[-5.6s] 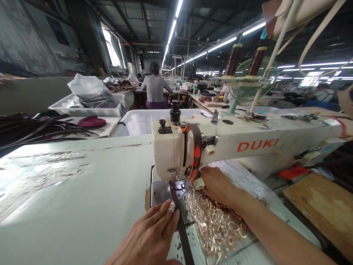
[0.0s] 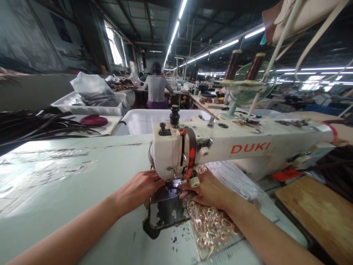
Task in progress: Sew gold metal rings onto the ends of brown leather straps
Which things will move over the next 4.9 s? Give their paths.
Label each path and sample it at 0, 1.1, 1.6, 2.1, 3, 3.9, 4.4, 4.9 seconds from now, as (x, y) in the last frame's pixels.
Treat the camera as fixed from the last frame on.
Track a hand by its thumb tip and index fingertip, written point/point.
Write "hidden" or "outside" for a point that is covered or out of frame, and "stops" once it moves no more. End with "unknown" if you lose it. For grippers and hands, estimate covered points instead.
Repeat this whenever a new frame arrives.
brown leather strap with gold clasps: (167, 187) (152, 202) (162, 212) (178, 226) (176, 236) (175, 242) (178, 240) (182, 248)
right hand: (183, 196)/(180, 188) (191, 197)/(177, 192) (189, 197)/(178, 191) (189, 198)/(176, 192) (186, 198)/(177, 194) (185, 195)/(179, 192) (187, 199)/(178, 197) (187, 198)/(178, 196)

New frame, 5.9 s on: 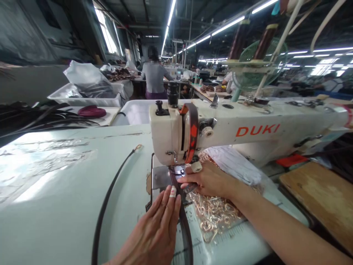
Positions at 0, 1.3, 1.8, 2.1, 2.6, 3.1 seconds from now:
brown leather strap with gold clasps: (185, 225) (184, 216) stops
left hand: (166, 237)/(184, 202) (160, 221)/(181, 200) (162, 220)/(187, 199) (164, 221)/(183, 198) (163, 222)/(186, 198) (159, 224)/(181, 201)

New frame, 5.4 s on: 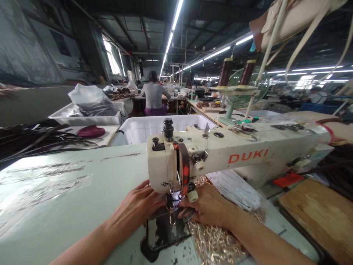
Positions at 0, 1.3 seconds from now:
small metal thread snips: (188, 214) outside
right hand: (182, 216)/(180, 210) outside

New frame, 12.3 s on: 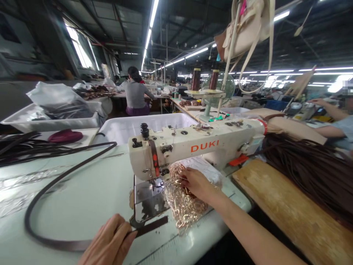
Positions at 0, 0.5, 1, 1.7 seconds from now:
brown leather strap: hidden hidden (32, 220) (11, 240)
gold metal clasp ring: hidden hidden (194, 174) (157, 225)
right hand: (184, 181)/(183, 180) (188, 175)/(186, 174) (190, 174)/(189, 178) (171, 237)/(163, 243)

